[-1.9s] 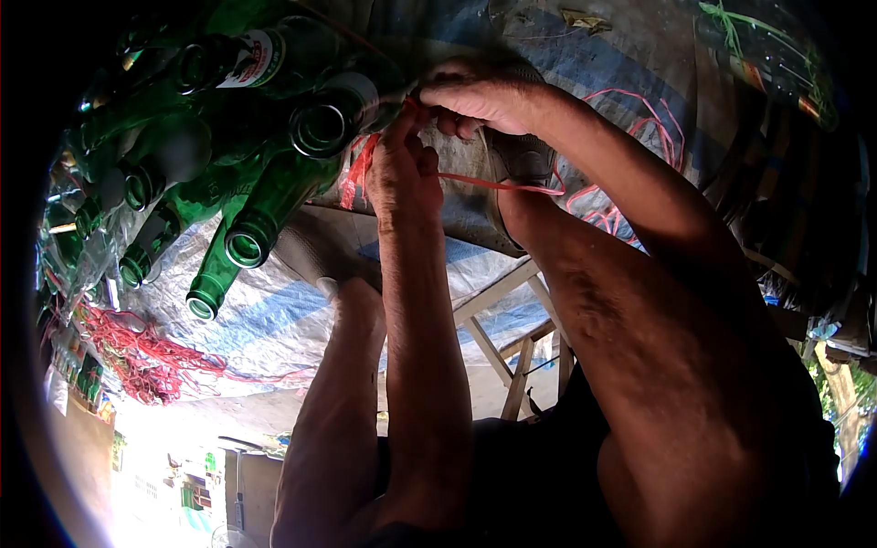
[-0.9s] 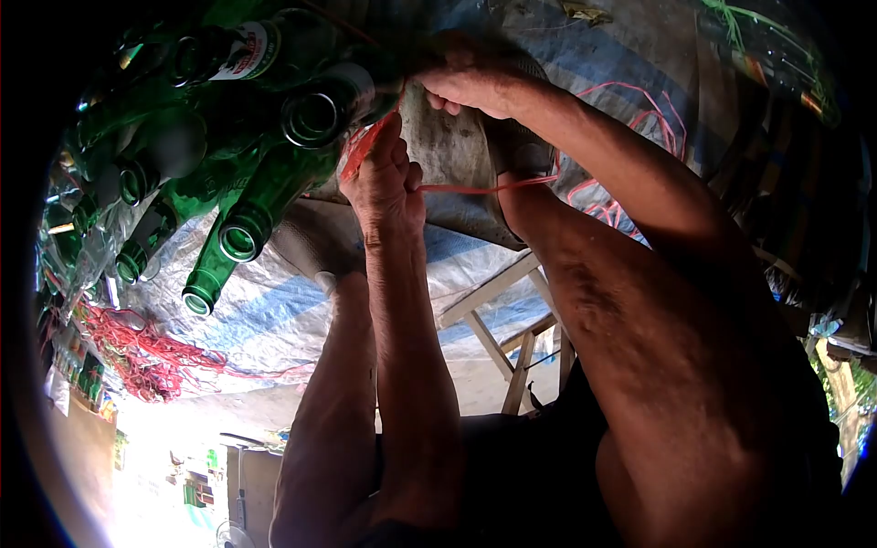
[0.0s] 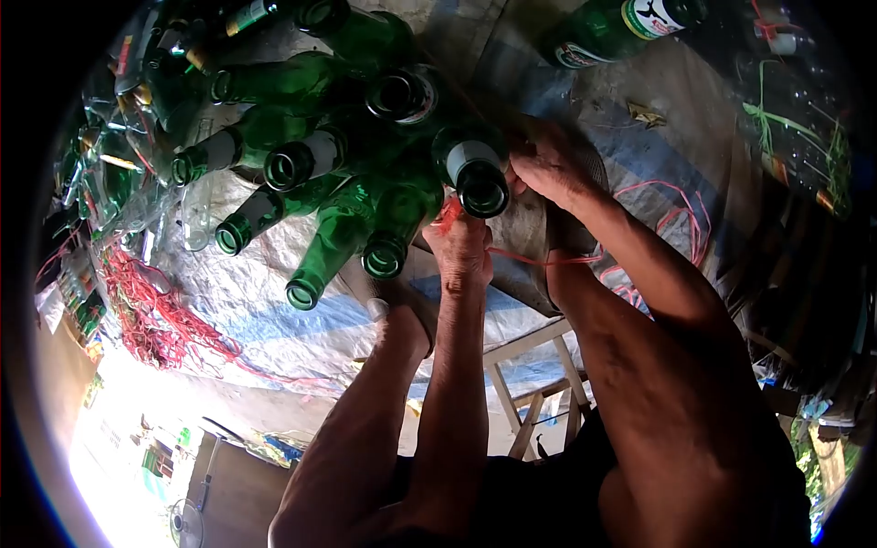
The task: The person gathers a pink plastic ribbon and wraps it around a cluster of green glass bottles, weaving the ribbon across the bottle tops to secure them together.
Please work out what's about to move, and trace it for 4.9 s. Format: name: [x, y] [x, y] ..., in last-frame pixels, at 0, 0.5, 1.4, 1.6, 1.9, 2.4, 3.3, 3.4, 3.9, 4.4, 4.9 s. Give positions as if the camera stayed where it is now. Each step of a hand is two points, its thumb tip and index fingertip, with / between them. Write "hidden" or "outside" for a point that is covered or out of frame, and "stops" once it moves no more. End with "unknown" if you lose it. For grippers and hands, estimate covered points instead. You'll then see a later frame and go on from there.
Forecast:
pink plastic ribbon: [510, 256] [501, 288] [498, 461] stops
left hand: [480, 188]/[476, 191] [485, 217]/[483, 203] [419, 268]/[363, 235] [428, 260]/[381, 226] [430, 263]/[390, 233] [433, 262]/[394, 233] [438, 303]/[405, 283] [435, 304]/[401, 286] [426, 299]/[399, 291] [417, 276]/[394, 278] [412, 271]/[390, 274]
right hand: [501, 130]/[495, 137] [516, 172]/[514, 168] [638, 291]/[635, 277] [651, 301]/[647, 288] [646, 302]/[643, 290] [645, 304]/[642, 293] [678, 271]/[667, 245] [690, 297]/[679, 248] [165, 173]/[130, 116] [214, 129]/[209, 93] [210, 125]/[206, 91]

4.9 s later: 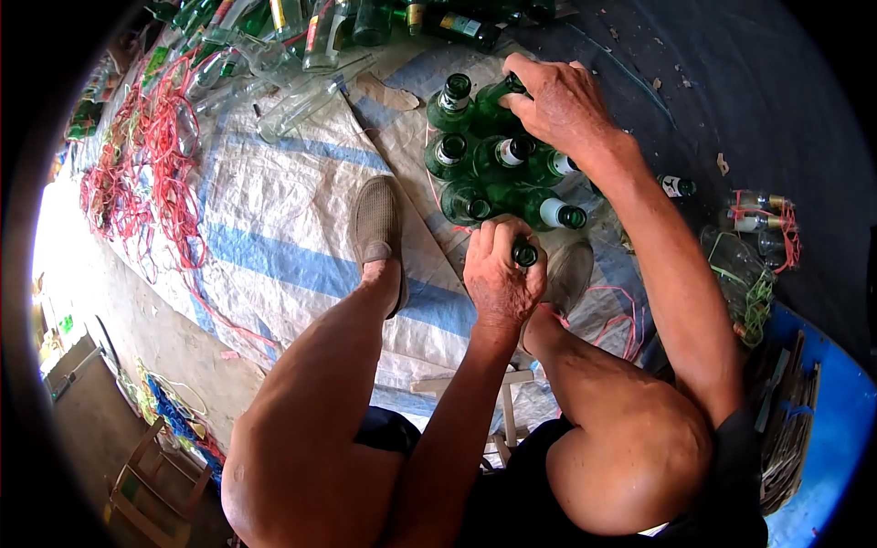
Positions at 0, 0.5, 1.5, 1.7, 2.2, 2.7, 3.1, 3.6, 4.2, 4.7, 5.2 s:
green glass beer bottle with white label: [663, 185] [663, 185] [663, 185] [663, 185] [643, 183] [727, 207] [698, 223] [602, 192] [553, 181] [526, 181] [518, 177]
right hand: [510, 92]/[526, 80] [509, 158]/[525, 141] [526, 135]/[535, 123] [567, 134]/[584, 114] [671, 181]/[686, 183] [754, 226]/[769, 229] [626, 386]/[636, 336] [664, 190]/[675, 173] [581, 178]/[595, 159] [536, 188]/[552, 171] [524, 181]/[546, 161]

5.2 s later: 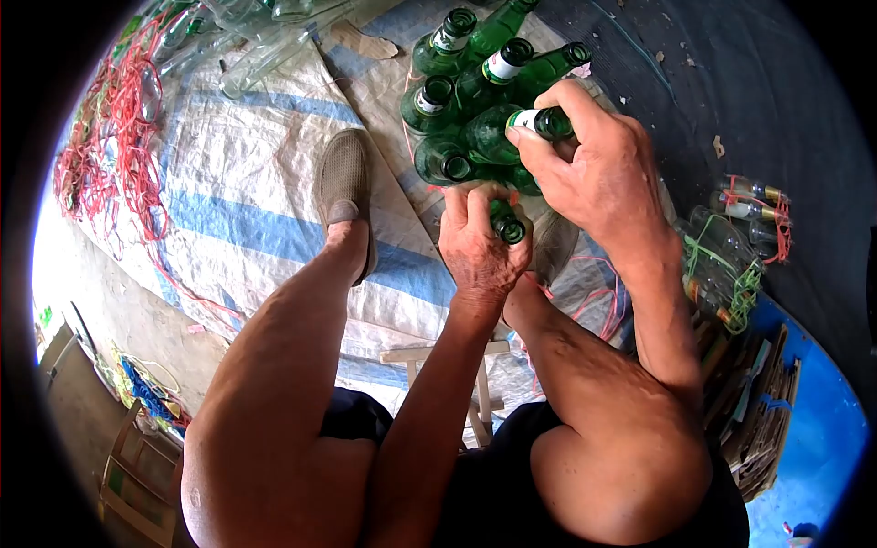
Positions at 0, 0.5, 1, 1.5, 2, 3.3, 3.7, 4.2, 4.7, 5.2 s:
pink plastic ribbon: [586, 299] [586, 299] [586, 299] [586, 299] [536, 281] [640, 320] [640, 276] [631, 260] [611, 279] [592, 221]
green glass beer bottle with white label: [510, 132] [497, 137] stops
left hand: [516, 211]/[502, 193] [511, 205]/[496, 188] [521, 206]/[500, 181] [525, 218]/[507, 184] [492, 247]/[480, 209] [584, 226]/[561, 168] [574, 199]/[561, 164] stops
right hand: [519, 135]/[548, 113] [508, 146]/[537, 135] [507, 150]/[530, 142] [530, 158]/[546, 132] [535, 282]/[532, 278] [602, 219]/[613, 223] [590, 179]/[602, 179] [601, 152]/[611, 157] [605, 184]/[609, 193] [588, 212]/[593, 218]

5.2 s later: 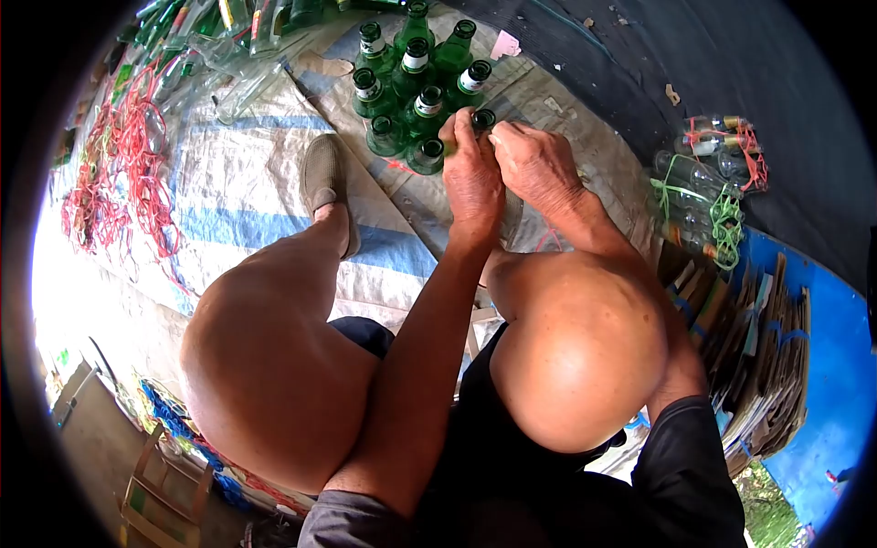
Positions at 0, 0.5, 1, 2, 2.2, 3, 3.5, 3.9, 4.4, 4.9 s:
pink plastic ribbon: [491, 137] [485, 143] [483, 151] [520, 166] [539, 155] [525, 97] [366, 21] [322, 40] [342, 39] [370, 9]
left hand: [486, 135]/[471, 109] [491, 138]/[455, 108] [493, 170]/[456, 130] [459, 173]/[462, 167] [449, 171]/[461, 167] [418, 173]/[447, 177] [393, 171]/[422, 178] [382, 164]/[415, 173] [381, 159]/[413, 172] [383, 150]/[413, 168]
right hand: [498, 140]/[505, 144] [498, 160]/[501, 159] [498, 180]/[500, 180] [559, 164]/[562, 160] [589, 155]/[593, 155] [600, 82]/[606, 100] outside [338, 5]/[362, 2] [382, 9]/[403, 3] [410, 2]/[414, 10]

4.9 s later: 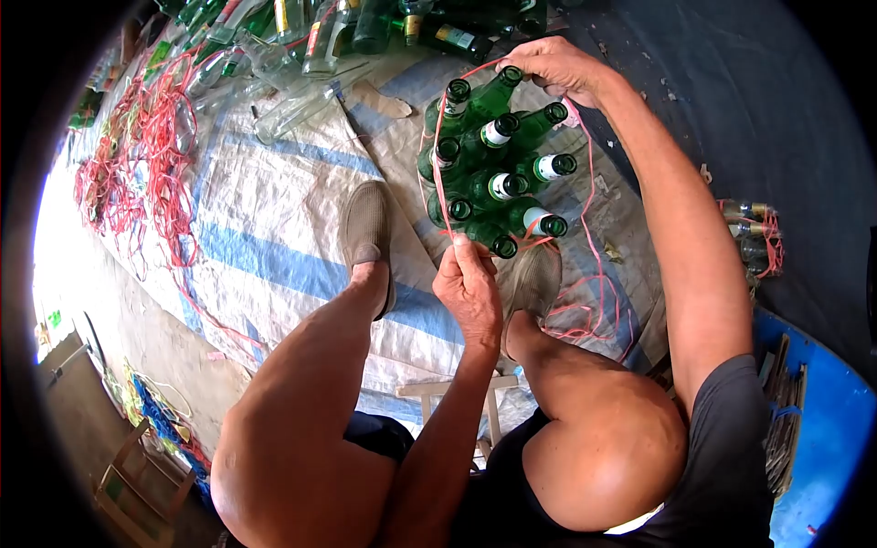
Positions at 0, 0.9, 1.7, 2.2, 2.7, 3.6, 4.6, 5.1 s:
pink plastic ribbon: [473, 71] [530, 87] [569, 146] [567, 151] [569, 194] [546, 235] [532, 238] [536, 237]
left hand: [459, 236]/[486, 260] [463, 242]/[485, 256] [554, 230]/[540, 201] [548, 229]/[540, 203] [548, 230]/[538, 201] [550, 233]/[540, 206] [548, 232]/[534, 205] [548, 233]/[541, 206]
right hand: [502, 65]/[502, 73] [573, 118]/[567, 125] [584, 191]/[583, 195] [575, 208]/[576, 201] [577, 241]/[575, 232] [554, 264]/[559, 264] [552, 199]/[557, 199] [559, 205]/[571, 205]

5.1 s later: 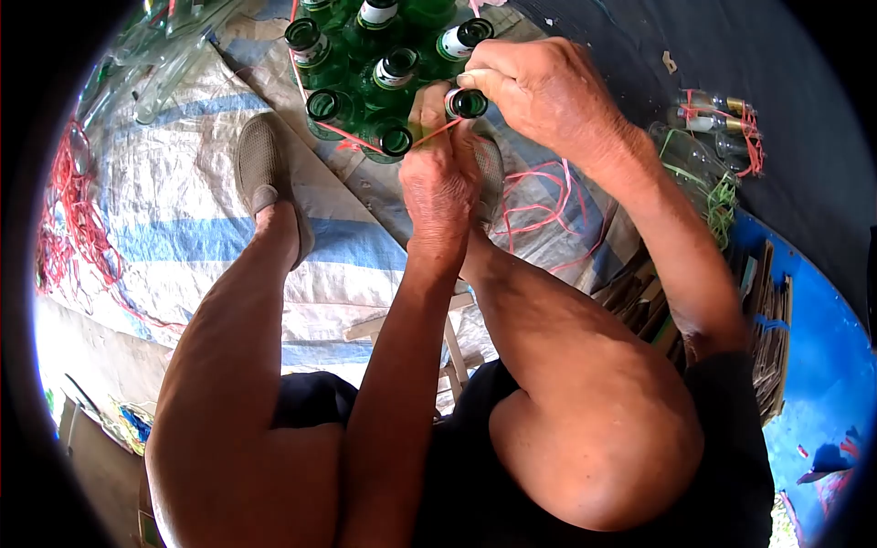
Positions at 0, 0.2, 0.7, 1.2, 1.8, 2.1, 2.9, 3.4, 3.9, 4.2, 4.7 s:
pink plastic ribbon: [445, 127] [447, 126] [449, 126] [450, 127] [451, 131] [478, 99] [579, 276] [478, 157] [418, 151] [402, 151] [401, 151]
left hand: [464, 120]/[448, 86] [462, 119]/[448, 86] [461, 118]/[448, 85] [466, 121]/[443, 85] [472, 139]/[472, 142] [490, 131]/[495, 148] [476, 128]/[479, 132] [462, 142]/[463, 156] [423, 161]/[421, 164] [413, 162]/[411, 166] [406, 159]/[407, 167]
right hand: [469, 77]/[489, 76] [483, 81]/[491, 81] [497, 117]/[504, 122] [495, 134]/[499, 137] [494, 167]/[496, 167] [480, 192]/[475, 184] [646, 331]/[640, 330] [684, 271]/[682, 258] [458, 112]/[432, 119] [445, 140]/[431, 132] [432, 116]/[414, 115]

